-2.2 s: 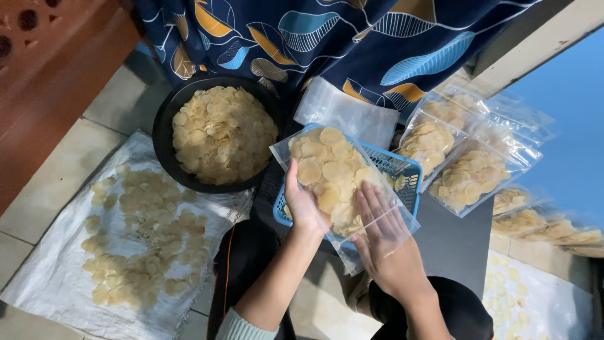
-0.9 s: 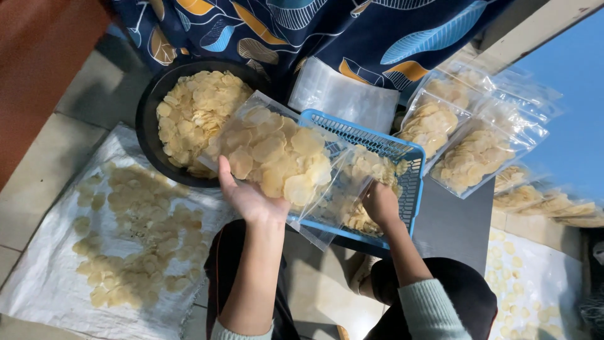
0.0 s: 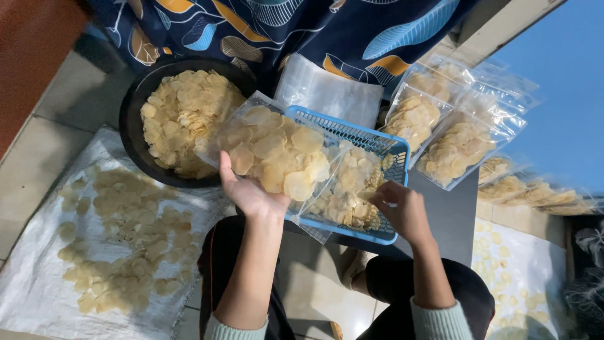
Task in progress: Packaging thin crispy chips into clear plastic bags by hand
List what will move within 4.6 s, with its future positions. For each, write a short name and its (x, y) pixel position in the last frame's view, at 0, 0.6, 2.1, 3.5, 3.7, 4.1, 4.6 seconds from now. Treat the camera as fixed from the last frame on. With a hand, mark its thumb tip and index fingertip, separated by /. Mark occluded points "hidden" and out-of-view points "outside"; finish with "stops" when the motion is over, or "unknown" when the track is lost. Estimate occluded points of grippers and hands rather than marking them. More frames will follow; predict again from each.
clear zip bag of chips: (281, 165) (318, 176) (324, 176) (292, 164) stops
left hand: (215, 149)/(245, 137) (259, 156)/(282, 136) (267, 156)/(289, 138) (223, 152)/(253, 138) (225, 150)/(254, 137) stops
right hand: (374, 198)/(375, 194) (368, 218)/(357, 192) (353, 227)/(338, 194) (366, 202)/(369, 203) (367, 200)/(368, 195) (345, 206)/(350, 196) (352, 205)/(358, 197)

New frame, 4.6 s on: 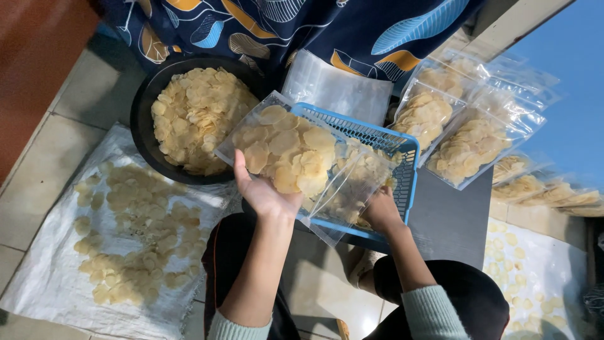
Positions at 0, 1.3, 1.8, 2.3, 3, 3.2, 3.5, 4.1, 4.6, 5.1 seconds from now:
clear zip bag of chips: (301, 165) (325, 175) (329, 176) (330, 178) (296, 163) (300, 163) (300, 162) (296, 162) (308, 168) (333, 175)
thin round chip: hidden hidden hidden hidden hidden hidden hidden hidden (377, 207) (343, 185)
left hand: (232, 147)/(262, 137) (268, 157)/(291, 138) (270, 157)/(295, 138) (271, 158)/(296, 139) (232, 151)/(262, 138) (230, 152)/(260, 137) (230, 150)/(261, 137) (224, 150)/(256, 137) (251, 154)/(273, 132) (275, 154)/(301, 137)
right hand: (359, 205)/(365, 196) (385, 226)/(372, 187) (374, 234)/(366, 197) (359, 231)/(361, 193) (388, 190)/(383, 183) (367, 195)/(375, 191) (357, 188)/(359, 181) (355, 181)/(356, 174) (391, 218)/(386, 206) (373, 231)/(345, 192)

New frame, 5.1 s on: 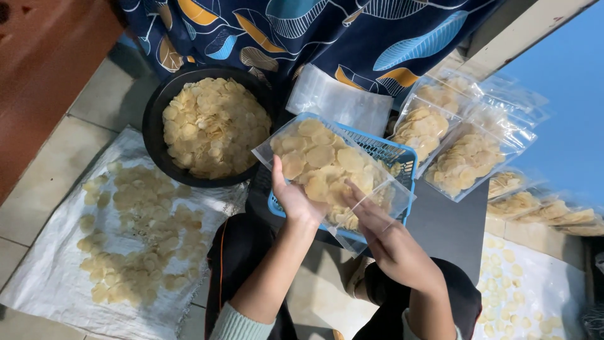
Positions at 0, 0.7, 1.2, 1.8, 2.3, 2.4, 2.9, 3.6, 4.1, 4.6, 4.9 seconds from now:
clear zip bag of chips: (331, 180) (334, 185) (326, 180) (331, 184) (333, 185) (333, 184) (296, 164) stops
left hand: (276, 159)/(301, 144) (278, 163)/(303, 147) (270, 160)/(295, 142) (275, 161)/(301, 145) (276, 162)/(302, 145) (276, 161)/(300, 146) (228, 151)/(259, 140) (224, 152)/(256, 140) (226, 153)/(257, 141) stops
right hand: (368, 232)/(341, 195) (352, 225)/(351, 184) (355, 230)/(361, 193) (355, 226)/(343, 185) (351, 234)/(340, 197) (348, 230)/(339, 193) (374, 186)/(371, 183) (334, 200)/(335, 202) (327, 205)/(328, 203) (317, 202)/(320, 195) (335, 198)/(338, 192)

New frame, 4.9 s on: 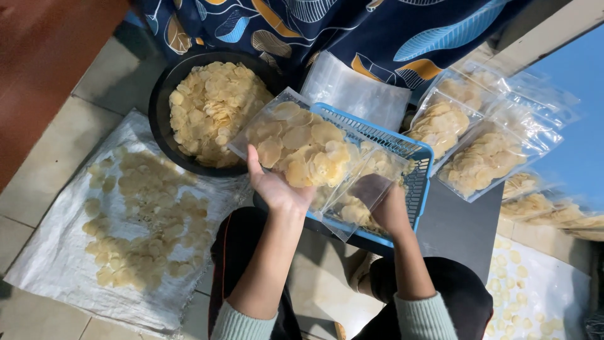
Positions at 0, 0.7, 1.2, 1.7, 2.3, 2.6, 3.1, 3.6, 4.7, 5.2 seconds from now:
clear zip bag of chips: (314, 160) (345, 171) (347, 173) (351, 178) (352, 180) (354, 181) (343, 169) (377, 174) (392, 220) (385, 225)
left hand: (244, 145)/(273, 133) (288, 150)/(315, 132) (281, 151)/(310, 131) (283, 154)/(311, 135) (289, 152)/(321, 138) (291, 154)/(322, 140) (284, 156)/(313, 136) (304, 149)/(333, 143) (343, 195)/(351, 191) (331, 211)/(337, 190)
right hand: (348, 195)/(351, 188) (375, 216)/(373, 205) (369, 239)/(357, 207) (382, 253)/(359, 220) (380, 232)/(376, 194) (374, 233)/(374, 189) (398, 227)/(390, 190) (424, 197)/(441, 178) (451, 272)/(439, 268) (424, 273)/(408, 235)

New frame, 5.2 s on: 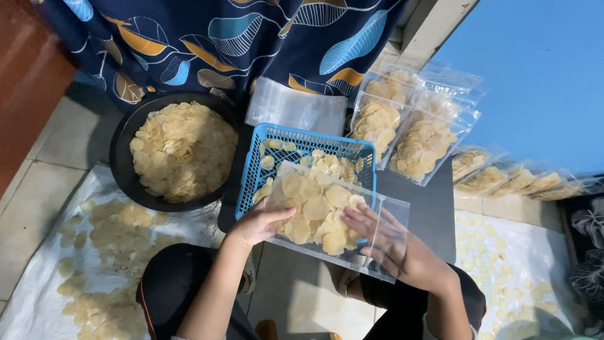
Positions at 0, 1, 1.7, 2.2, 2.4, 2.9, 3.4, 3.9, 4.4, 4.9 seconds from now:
clear zip bag of chips: (333, 217) (331, 206) (333, 201) (342, 180) (356, 192) (348, 207) (342, 204) (281, 174) (295, 198) (308, 233)
left hand: (288, 215)/(293, 196) (294, 204)/(295, 194) (294, 199)/(295, 186) (311, 195)/(310, 192) (343, 224)/(343, 223) (330, 198)/(335, 194) (313, 185)/(329, 179) (253, 162)/(268, 153) (268, 166)/(285, 155) (312, 200)/(326, 201)
right hand: (363, 251)/(345, 220) (379, 217)/(356, 206) (433, 246)/(362, 213) (445, 205)/(423, 163) (426, 185)/(419, 166) (401, 190)/(384, 186) (385, 194)/(381, 186) (341, 201)/(336, 198) (335, 219)/(341, 218) (376, 214)/(373, 210)

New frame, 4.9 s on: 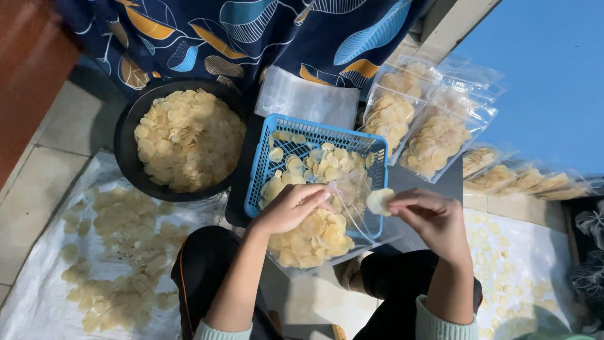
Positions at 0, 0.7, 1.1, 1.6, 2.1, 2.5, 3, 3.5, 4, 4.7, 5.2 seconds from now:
clear zip bag of chips: (321, 227) (316, 251) (322, 252) (328, 245) (340, 203) (341, 199) (341, 204) (334, 181) (308, 170) (325, 187) (325, 209)
thin round chip: (380, 201) (332, 234) (332, 231) hidden hidden hidden hidden hidden hidden hidden hidden
left hand: (326, 194)/(339, 195) (335, 220)/(340, 229) (333, 215)/(343, 215) (334, 206)/(344, 206) (322, 171)/(336, 166) (338, 186)/(336, 179) (341, 191)/(339, 189) (335, 197)/(324, 162) (313, 178)/(268, 124) (318, 192)/(306, 128) (324, 216)/(341, 153)
right hand: (390, 210)/(388, 206) (374, 249)/(353, 238) (375, 240)/(353, 236) (386, 211)/(367, 209) (362, 193)/(378, 170) (352, 190)/(365, 179) (359, 188)/(372, 176) (401, 165)/(392, 155) (345, 199)/(343, 185) (356, 197)/(362, 194) (399, 186)/(405, 174)

